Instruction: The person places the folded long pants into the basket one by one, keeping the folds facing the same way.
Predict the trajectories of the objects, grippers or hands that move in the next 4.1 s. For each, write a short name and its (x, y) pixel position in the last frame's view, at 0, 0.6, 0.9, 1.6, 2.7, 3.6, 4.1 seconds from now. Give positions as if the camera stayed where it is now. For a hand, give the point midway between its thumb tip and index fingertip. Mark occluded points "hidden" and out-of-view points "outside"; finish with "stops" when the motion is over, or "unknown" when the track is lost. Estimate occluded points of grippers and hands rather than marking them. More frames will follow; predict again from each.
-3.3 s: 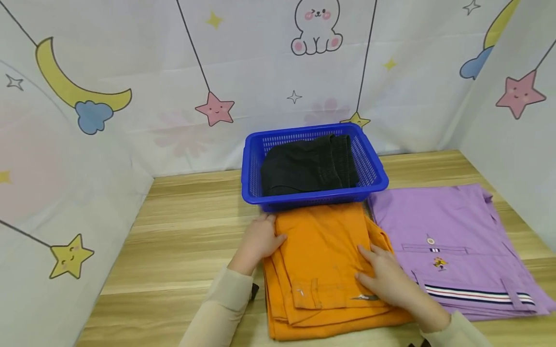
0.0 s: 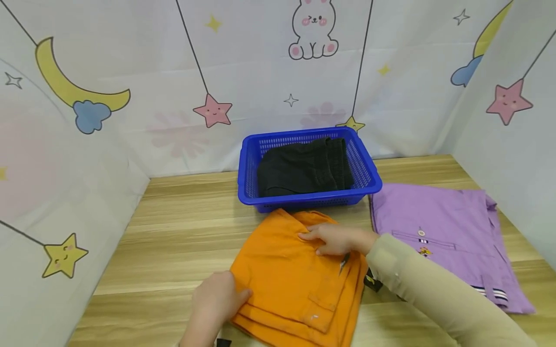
folded orange pants: (299, 277) (303, 277) (306, 277) (312, 276) stops
left hand: (238, 290) (253, 304) (261, 309) (273, 317) (265, 278) (257, 261) (250, 257)

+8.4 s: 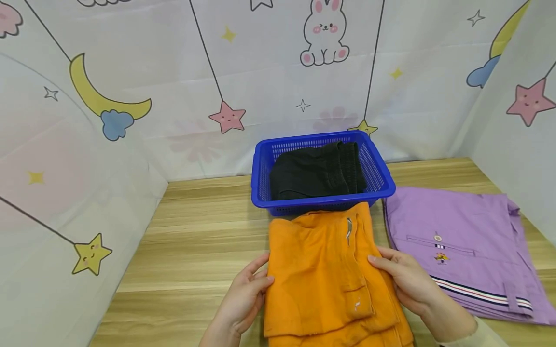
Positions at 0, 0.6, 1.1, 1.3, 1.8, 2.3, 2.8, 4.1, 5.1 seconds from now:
folded orange pants: (331, 280) (330, 277) (331, 275) (331, 275) (332, 276) (334, 278) (335, 278) (333, 269) (329, 258)
left hand: (268, 262) (266, 260) (263, 258) (263, 258) (262, 258) (263, 260) (263, 260) (260, 251) (259, 237)

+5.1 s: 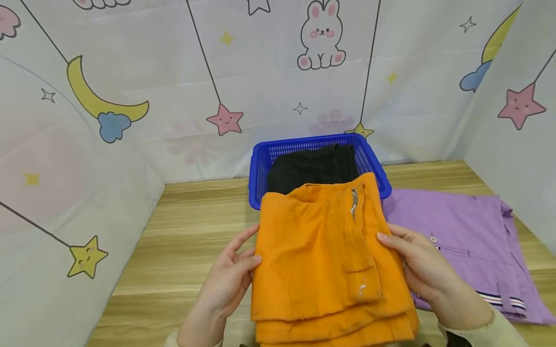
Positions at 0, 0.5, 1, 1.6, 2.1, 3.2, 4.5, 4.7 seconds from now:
folded orange pants: (327, 259) (325, 254) (324, 247) (328, 241) (330, 238) (327, 226) (327, 212) (327, 211)
left hand: (256, 239) (256, 234) (258, 231) (273, 232) (274, 229) (268, 216) (269, 202) (268, 200)
right hand: (366, 228) (361, 221) (360, 216) (361, 211) (364, 207) (363, 197) (360, 183) (358, 184)

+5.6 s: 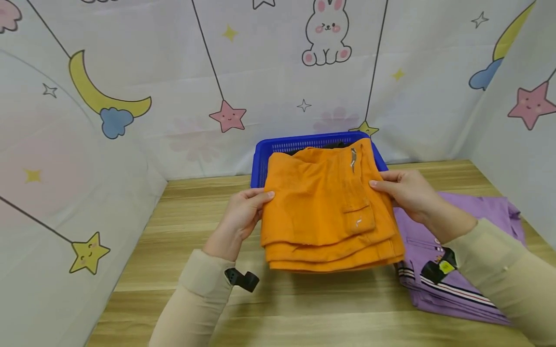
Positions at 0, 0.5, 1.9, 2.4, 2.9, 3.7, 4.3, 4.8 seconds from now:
folded orange pants: (328, 204) (327, 201) (326, 194) (326, 190) (325, 186) (324, 182) (324, 176) (322, 172)
left hand: (269, 191) (269, 189) (266, 182) (266, 177) (267, 173) (268, 168) (268, 162) (268, 158)
right hand: (362, 180) (363, 177) (363, 171) (362, 168) (361, 163) (359, 157) (358, 153) (357, 148)

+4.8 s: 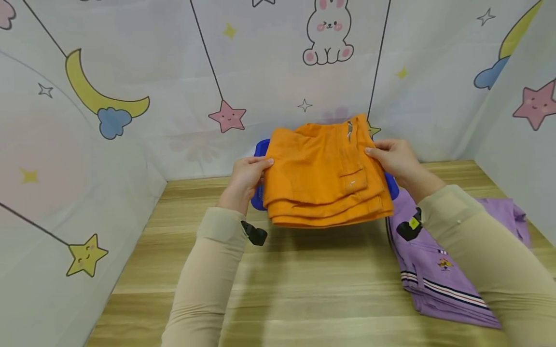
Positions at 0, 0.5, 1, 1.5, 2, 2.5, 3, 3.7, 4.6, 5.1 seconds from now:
left hand: (268, 159) (267, 157) (267, 157) (266, 153) (266, 157) (269, 159) (280, 173) (283, 194) stops
right hand: (359, 149) (357, 146) (355, 146) (351, 142) (352, 148) (354, 151) (346, 166) (351, 191) stops

